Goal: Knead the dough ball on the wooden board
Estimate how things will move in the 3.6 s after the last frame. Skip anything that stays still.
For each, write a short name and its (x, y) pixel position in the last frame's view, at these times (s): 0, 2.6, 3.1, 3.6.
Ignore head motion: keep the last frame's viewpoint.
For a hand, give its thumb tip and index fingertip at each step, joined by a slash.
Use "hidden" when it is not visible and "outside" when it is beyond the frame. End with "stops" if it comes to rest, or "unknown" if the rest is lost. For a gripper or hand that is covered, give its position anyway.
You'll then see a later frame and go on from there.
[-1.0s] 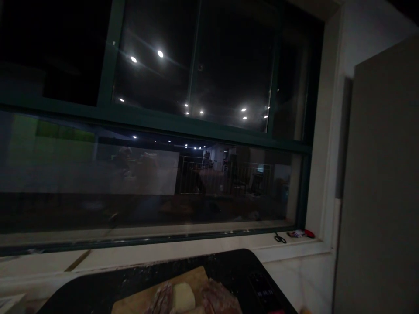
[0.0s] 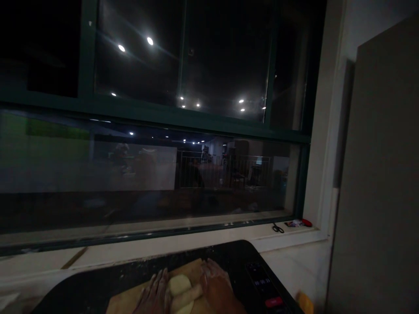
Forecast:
pale round dough: (181, 293) (181, 289) (179, 285) (177, 281)

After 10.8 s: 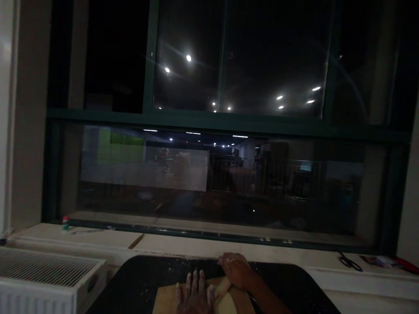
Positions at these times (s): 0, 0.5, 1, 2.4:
wooden rolling pin: (221, 289) (236, 313) (232, 300) outside
pale round dough: (222, 302) outside (226, 307) (228, 311)
left hand: (204, 287)/(203, 272) outside/(225, 303) (212, 299)/(218, 281) (212, 303)/(216, 284)
right hand: (222, 263)/(219, 264) (248, 299)/(242, 284) (240, 281)/(232, 272) outside/(239, 299)

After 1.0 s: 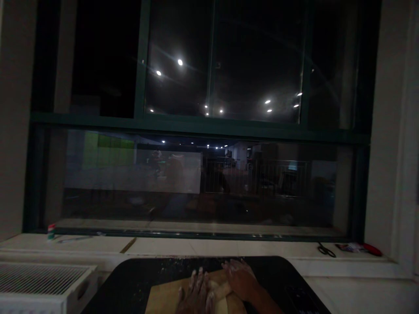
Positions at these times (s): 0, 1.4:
wooden rolling pin: (221, 291) (222, 313)
right hand: (228, 274)/(221, 267) (234, 303)/(227, 290)

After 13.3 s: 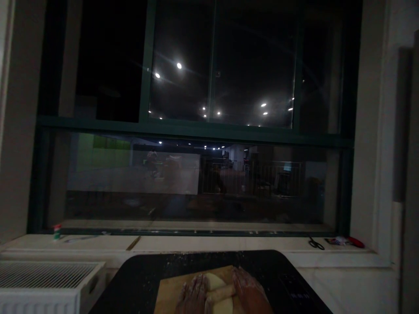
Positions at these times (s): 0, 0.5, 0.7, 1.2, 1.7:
wooden rolling pin: (220, 294) (212, 277) (212, 277) (220, 293) (221, 292)
left hand: (205, 297)/(208, 281) (195, 276)/(201, 266) (197, 274)/(198, 263) (203, 290)/(206, 275) (204, 290)/(206, 275)
right hand: (240, 287)/(231, 275) (220, 259)/(217, 259) (218, 257)/(215, 255) (232, 283)/(226, 274) (235, 283)/(226, 274)

